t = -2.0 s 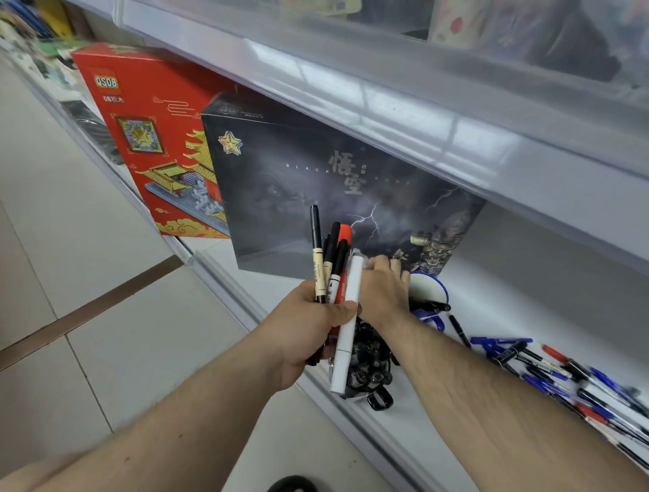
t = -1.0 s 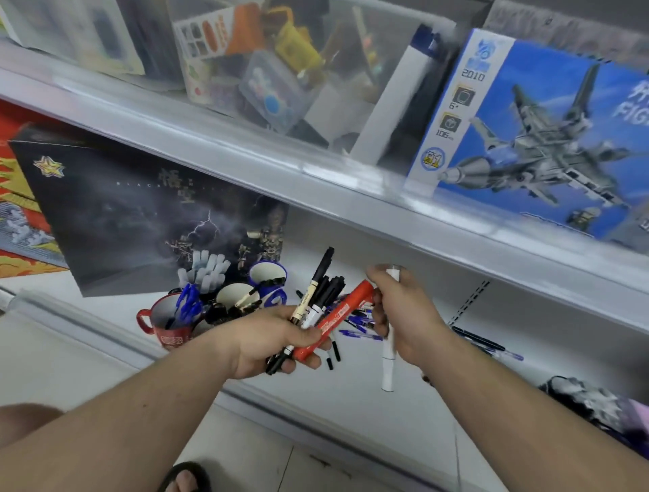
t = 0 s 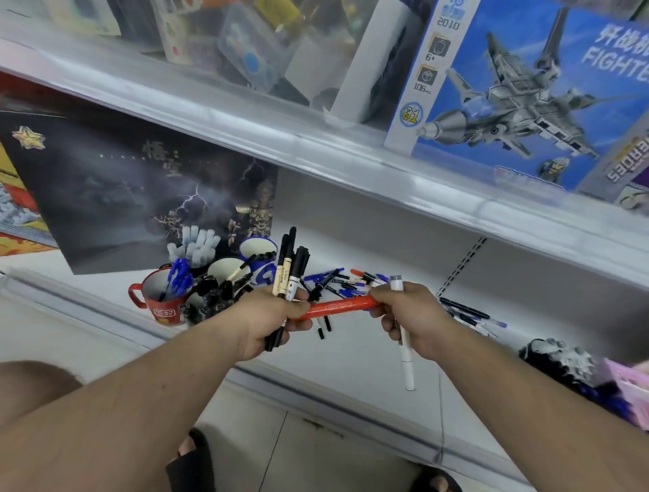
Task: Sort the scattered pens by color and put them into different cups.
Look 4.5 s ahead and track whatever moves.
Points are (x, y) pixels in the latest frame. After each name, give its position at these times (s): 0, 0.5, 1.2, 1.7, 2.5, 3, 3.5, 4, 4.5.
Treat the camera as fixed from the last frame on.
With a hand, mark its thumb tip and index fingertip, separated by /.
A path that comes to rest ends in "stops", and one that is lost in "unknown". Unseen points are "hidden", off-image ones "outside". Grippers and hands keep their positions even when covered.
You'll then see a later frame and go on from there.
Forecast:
white marker: (404, 333) outside outside outside (622, 382) hidden hidden hidden hidden
red marker: (340, 306) (586, 355) outside outside hidden hidden hidden hidden hidden
pair of black pens with cream labels: (282, 284) (489, 321) (590, 378) (565, 364) (514, 332) (501, 329) (499, 332) (527, 340) (546, 352)
bunch of white markers with black caps: (294, 284) (501, 329) (609, 407) (580, 388) (531, 351) (515, 349) (512, 351) (547, 362) (571, 386)
white marker with black caps: hidden hidden (596, 398) (569, 382) (521, 346) (506, 343) (502, 346) (534, 355) (556, 370)
left hand: (305, 308)/(305, 299) (504, 358)/(508, 350) (614, 417)/(629, 416) (590, 401)/(595, 392) (539, 362)/(545, 355) (520, 359)/(527, 350) (518, 361)/(522, 354) (553, 375)/(566, 368) (574, 389)/(594, 393)
right hand: (370, 293)/(367, 300) outside outside outside outside (619, 349)/(614, 346) (582, 361)/(571, 356) (585, 326)/(574, 327) (596, 358)/(590, 334)

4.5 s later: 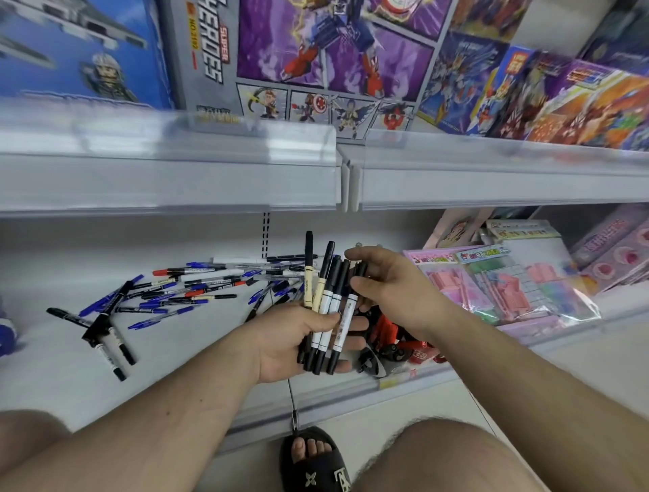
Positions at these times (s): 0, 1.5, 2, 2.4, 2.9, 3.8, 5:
pair of black pens with cream labels: (312, 294) (286, 287) (293, 290) (306, 291) (298, 301) (306, 303) (265, 308)
bunch of white markers with black caps: (340, 318) (380, 277) hidden hidden hidden hidden hidden
white marker with black caps: (324, 308) (296, 295) (303, 297) (320, 296) (394, 259) (392, 277) hidden
left hand: (340, 320)/(359, 313) (310, 305)/(320, 298) (314, 310)/(325, 300) (331, 310)/(345, 302) (318, 315)/(328, 317) (313, 297)/(325, 305) (274, 308)/(289, 307)
right hand: (352, 279)/(343, 258) (394, 270)/(388, 256) (363, 298)/(373, 283) (360, 257)/(359, 256) (423, 237)/(425, 226) (401, 271)/(398, 264) (317, 242)/(306, 244)

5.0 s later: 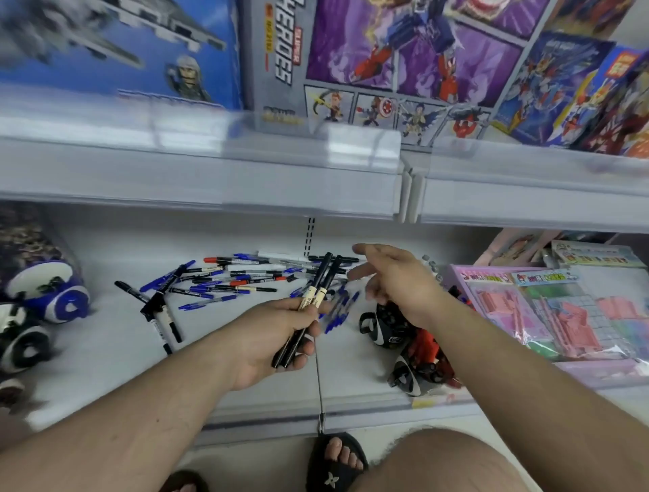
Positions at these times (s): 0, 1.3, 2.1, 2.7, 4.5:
pair of black pens with cream labels: (307, 309) (44, 301) (24, 317) hidden (7, 325)
left hand: (316, 310)/(331, 311) (24, 298)/(18, 299) outside (40, 319)/(54, 308) (221, 287)/(227, 290)
right hand: (366, 248)/(353, 249) (45, 312)/(45, 318) (29, 308)/(16, 318) (144, 317)/(174, 304) (286, 300)/(328, 300)

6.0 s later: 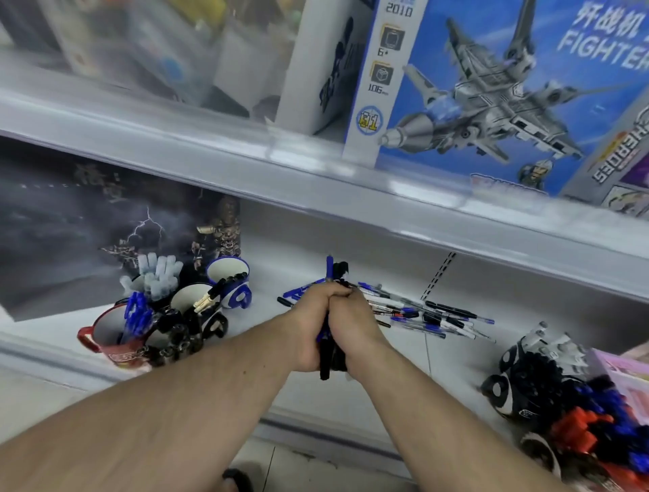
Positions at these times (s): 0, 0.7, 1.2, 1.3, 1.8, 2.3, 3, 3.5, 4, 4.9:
thick black pen: (340, 279) (283, 289) (281, 270) (297, 265) (261, 252) (233, 276) hidden hidden hidden hidden
blue ballpoint pen: hidden (294, 308) (250, 284) (219, 281) (179, 277) (187, 272) (221, 265) (298, 267) (337, 266) (288, 323)
blue ballpoint pen: hidden hidden (224, 260) (192, 257) (146, 260) (156, 255) (191, 248) (232, 270) (297, 288) (290, 300)
clear gray pen: hidden (272, 297) (238, 281) (208, 280) (169, 283) (176, 270) (210, 263) (232, 308) (252, 335) (250, 281)
black pen with silver bands: (326, 330) (261, 298) (223, 293) (192, 285) (157, 290) (165, 281) (197, 279) (214, 314) (244, 323) (240, 285)
clear pen with blue grip: (329, 294) (258, 270) (230, 264) (199, 256) (155, 254) (163, 249) (197, 242) (236, 276) (256, 295) (233, 257)
left hand: (354, 292)/(368, 310) (296, 270)/(300, 285) (259, 272)/(258, 276) (229, 267)/(230, 267) (184, 272)/(189, 272) (191, 266)/(197, 264) (227, 264)/(235, 265) (251, 303)/(243, 305) (284, 306)/(279, 315) (277, 273)/(274, 274)
right hand: (327, 298)/(318, 293) (299, 284)/(287, 289) (279, 300)/(274, 291) (290, 290)/(297, 285) (267, 249)/(268, 241) (240, 264)/(240, 269) (204, 293)/(217, 267) (291, 290)/(284, 286) (317, 270)/(311, 276) (283, 302)/(264, 312)

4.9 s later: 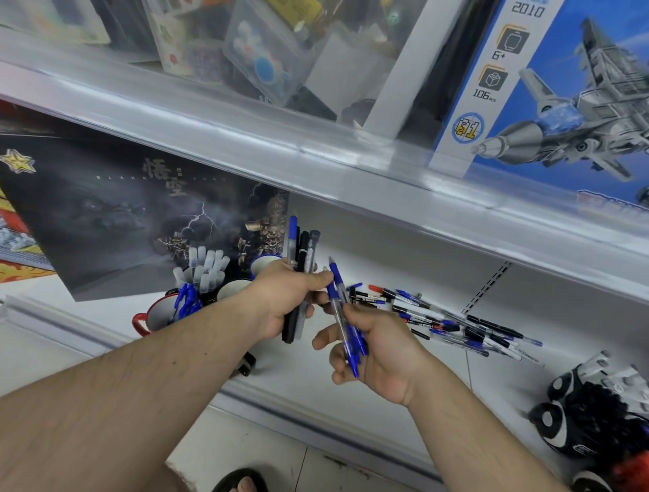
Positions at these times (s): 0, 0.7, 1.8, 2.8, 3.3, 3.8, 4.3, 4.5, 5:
blue ballpoint pen: (343, 330) (339, 317) (267, 281) hidden hidden hidden hidden hidden hidden
blue ballpoint pen: (346, 306) (348, 300) (269, 269) hidden hidden hidden hidden hidden hidden
clear gray pen: (306, 284) (306, 281) (146, 277) (151, 273) (202, 254) (213, 242) hidden hidden hidden
black pen with cream label: hidden hidden hidden (134, 281) (179, 274) (149, 277) (161, 279) (166, 273) (203, 243)
white marker with black caps: hidden hidden hidden (140, 268) (184, 266) (151, 267) (167, 269) (174, 263) (209, 233)
black pen with silver bands: (296, 287) (294, 285) (132, 286) (126, 280) (172, 276) (141, 279) (154, 280) (159, 274) (197, 241)
clear pen with blue grip: (291, 259) (291, 258) (127, 257) (114, 259) (158, 251) (127, 257) (145, 252) (153, 245) (178, 219)
left hand: (334, 277)/(331, 278) (333, 274)/(326, 277) (171, 261)/(164, 272) (157, 257)/(167, 252) (195, 249)/(209, 250) (161, 255)/(173, 251) (182, 256)/(196, 255) (187, 255)/(205, 252) (218, 212)/(220, 211)
right hand: (339, 308)/(318, 316) (343, 320)/(333, 335) (296, 274)/(289, 260) (189, 274)/(184, 275) (214, 294)/(214, 286) (236, 231)/(233, 221) (200, 262)/(203, 268) (195, 265)/(202, 278) (247, 266)/(226, 286)

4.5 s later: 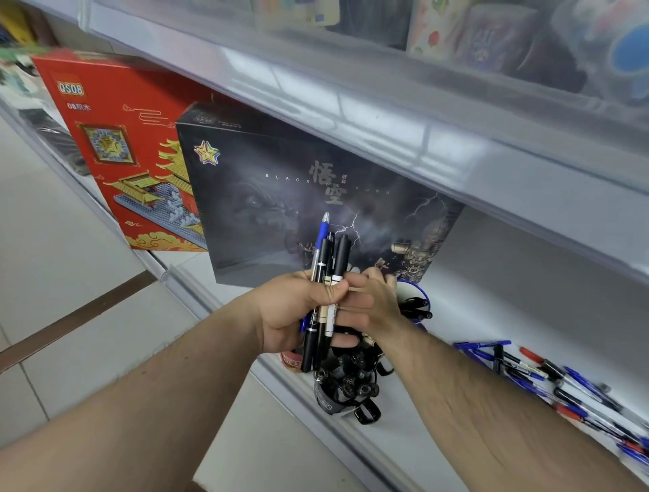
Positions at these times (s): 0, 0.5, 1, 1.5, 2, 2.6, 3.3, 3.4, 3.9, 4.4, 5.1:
black pen with cream label: (323, 304) (398, 297) (451, 336) (452, 333) hidden hidden hidden hidden hidden hidden hidden
white marker with black caps: (334, 294) (408, 285) (422, 286) (353, 305) (369, 322) (449, 396) outside outside outside outside hidden
black pen with silver bands: (316, 304) (390, 293) (405, 292) (338, 306) (346, 320) (421, 381) outside outside outside outside outside
clear pen with blue grip: (315, 269) (373, 259) (382, 266) (337, 277) (350, 282) (445, 336) outside outside outside outside outside
left hand: (351, 289)/(368, 288) (432, 262)/(423, 255) (421, 249)/(438, 253) (365, 286)/(374, 284) (383, 307)/(400, 296) (478, 380)/(495, 384) outside outside outside outside outside
right hand: (335, 284)/(337, 299) (430, 328)/(392, 343) (495, 395)/(492, 391) (500, 341)/(495, 324) (386, 321)/(378, 322) (470, 335)/(467, 337) outside outside unknown

